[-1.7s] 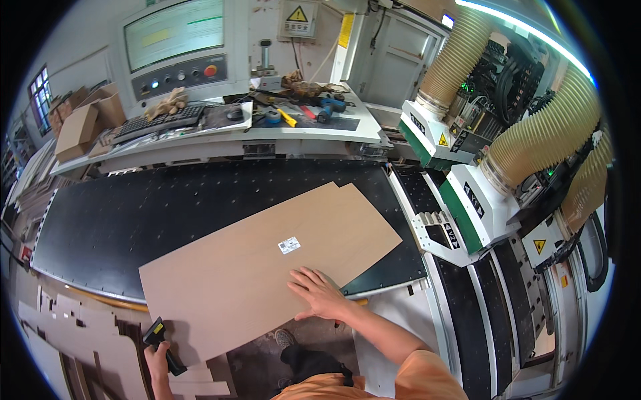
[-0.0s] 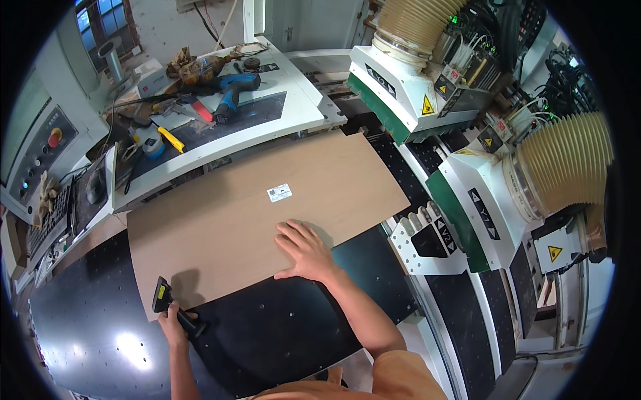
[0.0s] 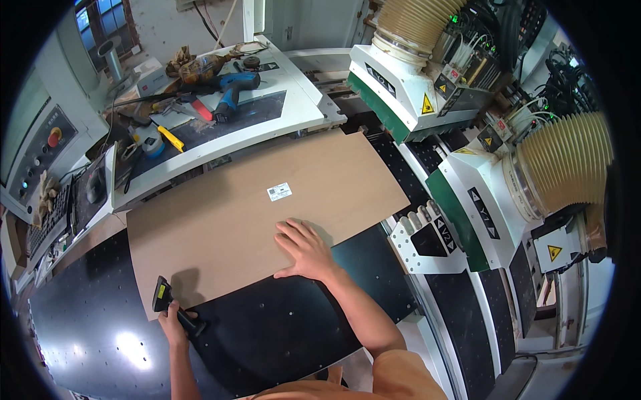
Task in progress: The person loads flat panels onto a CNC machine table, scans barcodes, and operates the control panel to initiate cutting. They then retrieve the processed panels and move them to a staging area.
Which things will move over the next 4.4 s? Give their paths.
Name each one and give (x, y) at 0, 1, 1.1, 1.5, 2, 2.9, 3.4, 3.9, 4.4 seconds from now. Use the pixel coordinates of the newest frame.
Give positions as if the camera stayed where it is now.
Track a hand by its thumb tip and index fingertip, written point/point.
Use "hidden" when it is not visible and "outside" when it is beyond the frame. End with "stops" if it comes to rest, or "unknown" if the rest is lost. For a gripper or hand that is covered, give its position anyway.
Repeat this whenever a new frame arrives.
notched wooden panel with barcode label: (262, 215) (243, 240) (320, 274) stops
black handheld barcode scanner: (170, 304) (187, 327) (187, 343) (187, 363) (194, 359) outside outside outside outside
left hand: (172, 299)/(178, 306) (193, 327)/(198, 325) (194, 348)/(199, 345) (191, 365)/(197, 365) (205, 366)/(206, 361) outside outside outside outside
right hand: (278, 275)/(280, 238) (283, 266)/(291, 241) (286, 282)/(293, 262) (294, 337)/(296, 321) (304, 332)/(306, 324) (294, 328)/(295, 321) (297, 338)/(296, 330) (330, 372)/(339, 371) (277, 395)/(288, 396)

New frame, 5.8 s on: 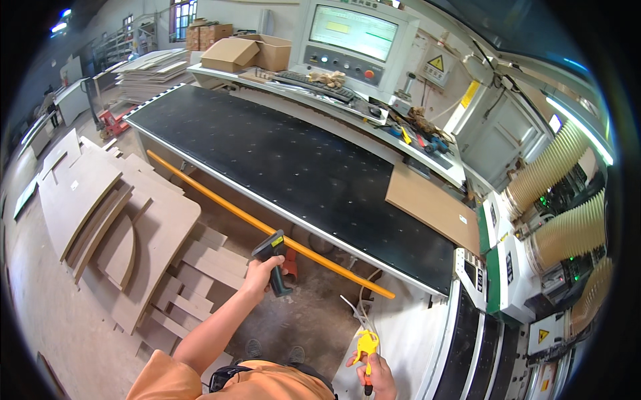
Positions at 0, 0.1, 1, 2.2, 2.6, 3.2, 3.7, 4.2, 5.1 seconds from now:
black handheld barcode scanner: (271, 254) (265, 249) (242, 296) (203, 306) (215, 294) (225, 285) (252, 285) (258, 288) (262, 289)
yellow air blow gun: (368, 347) (366, 348) (354, 353) (330, 360) (342, 357) (325, 357) (364, 327) (401, 348) (413, 344)
left hand: (282, 258)/(280, 264) (276, 252)/(275, 258) (256, 293)/(256, 299) (206, 306)/(210, 313) (216, 295)/(219, 303) (231, 289)/(231, 294) (254, 292)/(253, 294) (252, 286)/(248, 289) (263, 295)/(260, 297)
right hand: (373, 354)/(356, 355) (373, 354)/(351, 355) (359, 358)/(347, 372) (330, 362)/(339, 370) (341, 359)/(350, 366) (331, 361)/(323, 365) (364, 333)/(352, 341) (402, 351)/(388, 351) (415, 349)/(400, 350)

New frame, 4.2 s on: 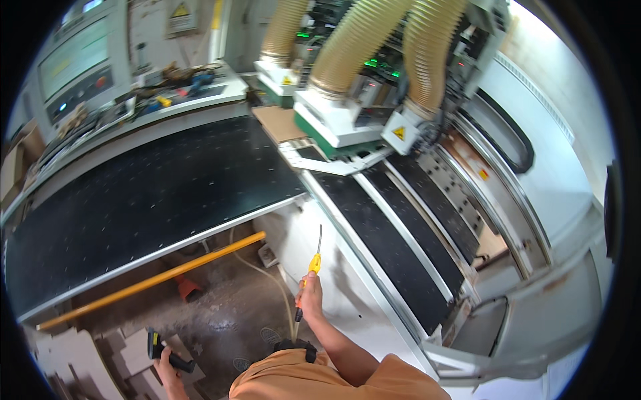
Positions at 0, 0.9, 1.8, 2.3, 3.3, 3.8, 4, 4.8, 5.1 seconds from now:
black handheld barcode scanner: (160, 349) (165, 346) (152, 348) (148, 361) (107, 391) (103, 393) (100, 395) (96, 386) (96, 386)
yellow air blow gun: (314, 265) (318, 255) (263, 331) (258, 339) (249, 281) (286, 256) (296, 259) (347, 256) (332, 239)
left hand: (165, 346)/(167, 350) (175, 345)/(178, 347) (158, 339)/(166, 341) (155, 353)/(163, 355) (111, 390)/(111, 397) (100, 398)/outside (109, 379)/(111, 383) (150, 346)/(153, 361) (156, 354)/(159, 366)
right hand: (313, 273)/(303, 281) (322, 259)/(312, 270) (263, 334)/(278, 344) (263, 337)/(272, 345) (252, 289)/(257, 302) (284, 263)/(282, 275) (293, 265)/(289, 277) (345, 261)/(335, 268) (329, 244)/(322, 253)

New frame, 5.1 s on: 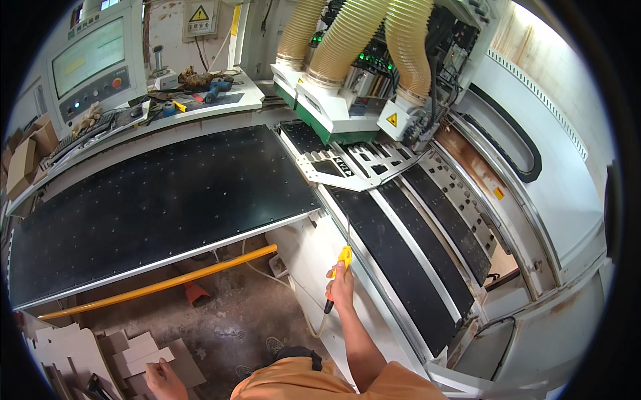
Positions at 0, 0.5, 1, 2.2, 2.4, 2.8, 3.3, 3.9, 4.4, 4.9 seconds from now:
yellow air blow gun: (345, 257) (346, 232) (328, 218) (308, 191) stops
left hand: (159, 360)/(161, 372) (174, 344)/(174, 353) (143, 282)/(141, 290) (131, 264)/(129, 271) stops
right hand: (342, 262)/(334, 271) (343, 234)/(336, 243) (325, 220)/(316, 230) (301, 190)/(306, 202) stops

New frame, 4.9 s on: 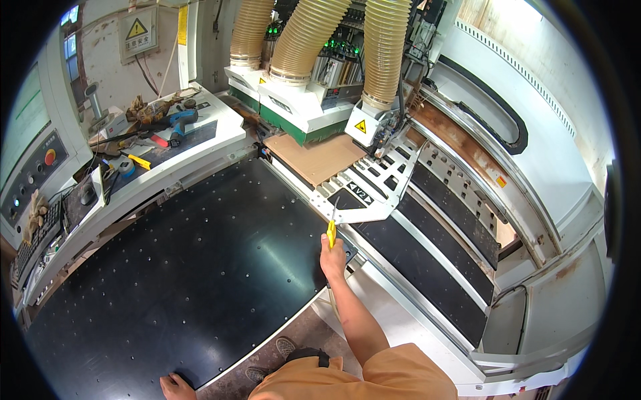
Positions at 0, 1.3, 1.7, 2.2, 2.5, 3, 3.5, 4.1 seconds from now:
yellow air blow gun: (332, 234) (331, 235) (331, 233) (331, 233) (334, 234) (341, 225) (308, 267) (256, 328)
left hand: (169, 375)/(172, 383) (172, 372)/(171, 378) (173, 372)/(171, 378) (172, 372)/(172, 379) (173, 377)/(175, 381) (182, 372)/(184, 379) (175, 360)/(175, 367) (175, 359)/(176, 364)
right hand: (325, 235)/(332, 245) (323, 235)/(332, 245) (324, 235)/(331, 244) (323, 235)/(332, 244) (326, 236)/(334, 243) (334, 229)/(340, 234) (253, 288)/(252, 282) (272, 344)/(278, 346)

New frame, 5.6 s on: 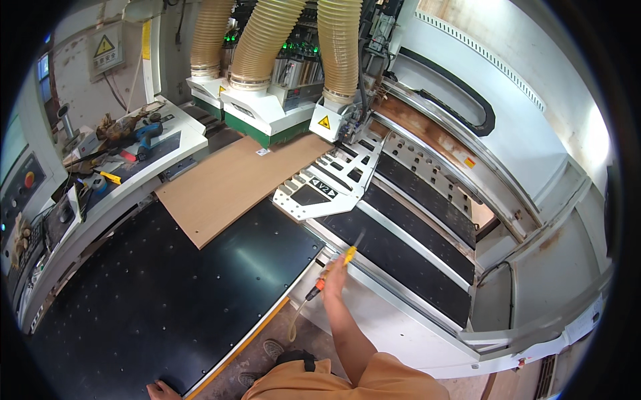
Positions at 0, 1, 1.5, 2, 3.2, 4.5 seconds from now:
yellow air blow gun: (348, 256) (288, 237) (277, 246) (244, 336) (227, 347) (221, 380)
left hand: (159, 379)/(159, 387) (156, 385)/(161, 393) (160, 385)/(165, 393) (166, 375)/(167, 381) (169, 366)/(172, 371) outside
right hand: (344, 255)/(333, 262) (277, 249)/(284, 244) (284, 251)/(276, 261) (252, 330)/(256, 344) (232, 345)/(237, 355) (236, 378)/(246, 381)

